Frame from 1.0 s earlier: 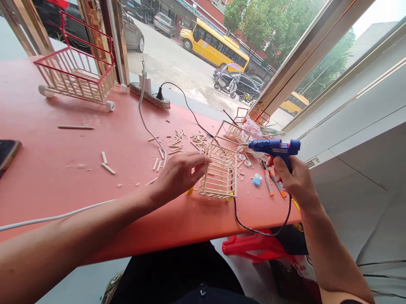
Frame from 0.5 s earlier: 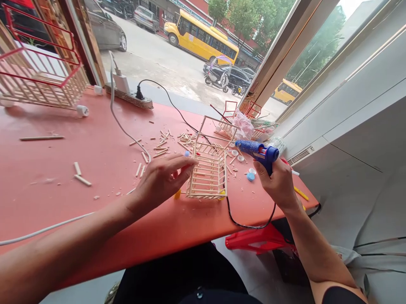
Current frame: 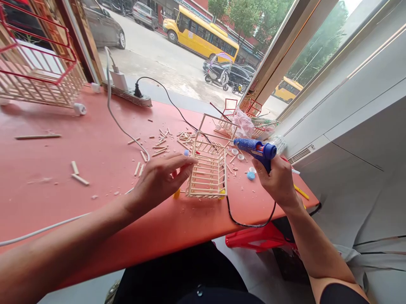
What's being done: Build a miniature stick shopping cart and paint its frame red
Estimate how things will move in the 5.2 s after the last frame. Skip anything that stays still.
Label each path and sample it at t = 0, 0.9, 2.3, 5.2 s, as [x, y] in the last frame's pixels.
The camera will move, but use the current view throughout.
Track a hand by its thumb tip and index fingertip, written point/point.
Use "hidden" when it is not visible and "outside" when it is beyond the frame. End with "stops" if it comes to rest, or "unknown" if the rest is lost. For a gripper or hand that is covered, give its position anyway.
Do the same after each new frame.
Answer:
unpainted stick shopping cart: [208, 168] [208, 169] hidden [182, 174]
blue hot glue gun: [258, 150] [255, 165] [260, 140] [244, 138]
right hand: [252, 158]/[256, 159] [254, 171]/[248, 181] [266, 141]/[251, 154] [247, 143]/[241, 159]

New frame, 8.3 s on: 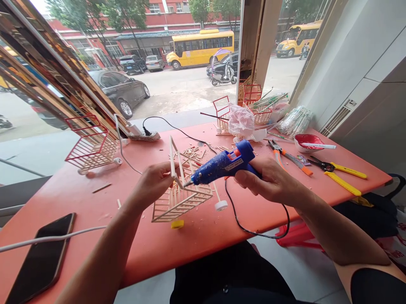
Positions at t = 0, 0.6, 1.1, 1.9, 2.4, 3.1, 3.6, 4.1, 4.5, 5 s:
unpainted stick shopping cart: [181, 193] [176, 183] stops
blue hot glue gun: [227, 165] [247, 160] [251, 165] [249, 190] [252, 190] [246, 190] [245, 190] [244, 190] [242, 185] [235, 176]
translucent glue stick: hidden hidden hidden hidden hidden hidden hidden hidden [284, 139] [290, 182]
left hand: [180, 175]/[182, 179] [174, 167]/[172, 169] [170, 167]/[169, 166] [245, 215]/[250, 211] [249, 216]/[252, 216] [245, 214]/[244, 220] [244, 215]/[242, 221] [243, 214]/[241, 219] [245, 211]/[244, 215] [248, 203]/[243, 204]
right hand: [230, 172]/[248, 184] [243, 169]/[246, 161] [248, 172]/[247, 173] [250, 199]/[240, 186] [249, 208]/[238, 195] [277, 140]/[273, 141] [269, 142]/[268, 138] [286, 134]/[282, 136] [291, 140]/[290, 142] [273, 180]/[263, 177]

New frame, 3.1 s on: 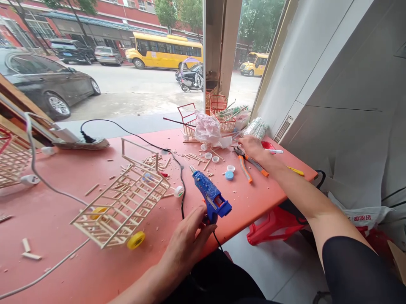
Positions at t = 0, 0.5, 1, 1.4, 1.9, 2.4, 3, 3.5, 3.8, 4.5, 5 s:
blue hot glue gun: [212, 196] [211, 196] [210, 196] [208, 192] [200, 183] [200, 184] [200, 185] [200, 183] [203, 185] [205, 186] [206, 187]
translucent glue stick: hidden hidden hidden [246, 145] [247, 184] [245, 200] [246, 205] [238, 196] [242, 197] [243, 199] [241, 200]
left hand: [211, 221]/[210, 228] [211, 222]/[208, 229] [209, 221]/[208, 228] [211, 218]/[211, 222] [213, 209]/[210, 210] [212, 210]/[210, 210] [209, 212]/[206, 211] [207, 211]/[203, 211] [209, 213]/[203, 215] [209, 214]/[204, 218] [210, 215]/[205, 219]
right hand: [241, 146]/[238, 146] [235, 147]/[234, 143] [248, 140]/[245, 142] [250, 145]/[250, 147] [233, 184]/[224, 182] [228, 193]/[220, 192] [227, 199]/[222, 193] [247, 199]/[242, 195] [245, 198]/[240, 196] [240, 199]/[235, 197] [237, 196]/[231, 199]

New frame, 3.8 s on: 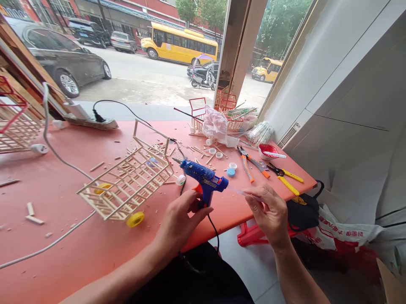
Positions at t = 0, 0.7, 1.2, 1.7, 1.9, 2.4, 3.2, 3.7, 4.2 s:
translucent glue stick: [243, 193] [243, 195] [241, 196] [238, 194] [242, 197] [241, 196] [240, 197] [241, 196] [237, 198]
left hand: [208, 205]/[202, 206] [208, 205]/[203, 209] [208, 207]/[203, 210] [208, 208]/[197, 215] [211, 210]/[199, 216] [211, 210]/[199, 216] [209, 210]/[202, 212] [212, 208]/[211, 207] [209, 211]/[202, 216]
right hand: [245, 195]/[241, 192] [240, 195]/[236, 192] [238, 192]/[231, 193] [235, 192]/[227, 190] [234, 195]/[228, 192] [232, 193]/[227, 190] [235, 193]/[229, 194] [236, 193]/[231, 193] [233, 194]/[227, 201]

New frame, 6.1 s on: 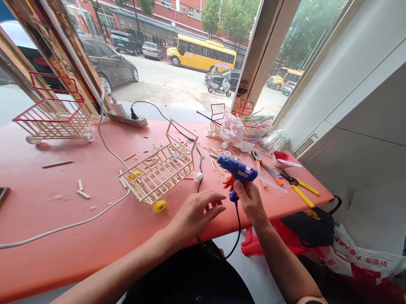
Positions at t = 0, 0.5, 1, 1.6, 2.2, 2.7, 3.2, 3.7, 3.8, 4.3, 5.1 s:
unpainted stick shopping cart: [160, 171] [160, 171] [163, 170] [146, 166] [150, 168] [151, 169] [153, 164] stops
blue hot glue gun: [238, 171] [245, 149] [224, 148] [216, 142] [214, 154] [217, 156] [218, 153] [215, 157] [214, 159] [209, 163] [211, 162]
translucent glue stick: [271, 184] [280, 159] [257, 148] [256, 142] [254, 152] [257, 154] [257, 153] [254, 155] [254, 156] [250, 158] [251, 159]
left hand: [223, 205]/[226, 204] [150, 151]/[149, 142] [155, 156]/[156, 158] [148, 151]/[145, 155] [155, 157]/[148, 154] [155, 157]/[150, 157] [146, 151]/[144, 153] [144, 153]/[144, 154] [144, 153]/[144, 154] [144, 152]/[142, 154] [147, 155]/[146, 154]
right hand: [233, 179]/[224, 185] [241, 152]/[236, 158] [223, 151]/[220, 158] [216, 148]/[212, 158] [214, 160]/[208, 169] [217, 162]/[209, 171] [217, 159]/[212, 168] [214, 163]/[209, 172] [213, 165]/[208, 173] [208, 168]/[206, 176] [209, 168]/[207, 175]

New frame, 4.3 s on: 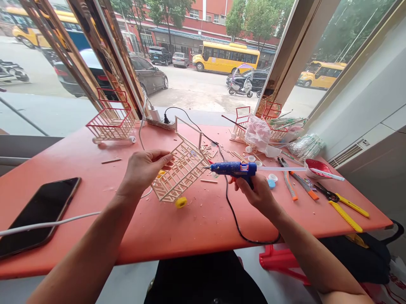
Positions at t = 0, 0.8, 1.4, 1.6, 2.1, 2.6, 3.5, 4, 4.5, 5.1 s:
unpainted stick shopping cart: [181, 169] [182, 169] [184, 169] [184, 171] [185, 171] [185, 170] [185, 171] [184, 173] [184, 177] [186, 184]
blue hot glue gun: [236, 171] [238, 170] [239, 170] [241, 169] [252, 162] [254, 161] [254, 161] [253, 160] [246, 163] [244, 166]
translucent glue stick: [282, 169] [283, 170] [286, 169] [288, 169] [300, 169] [302, 169] [302, 168] [300, 166] [290, 164] [290, 166]
left hand: [176, 156]/[174, 157] [179, 159]/[176, 157] [180, 155]/[178, 155] [182, 158]/[179, 156] [181, 161]/[180, 159] [181, 161]/[179, 160] [182, 163]/[180, 160] [184, 162]/[180, 159] [184, 166]/[182, 159] [186, 172]/[185, 164]
right hand: [235, 177]/[231, 184] [236, 176]/[232, 183] [238, 177]/[233, 183] [240, 176]/[234, 181] [249, 170]/[241, 176] [250, 168]/[243, 173] [251, 167]/[244, 172] [251, 166]/[244, 171] [245, 170]/[238, 177] [244, 173]/[235, 181]

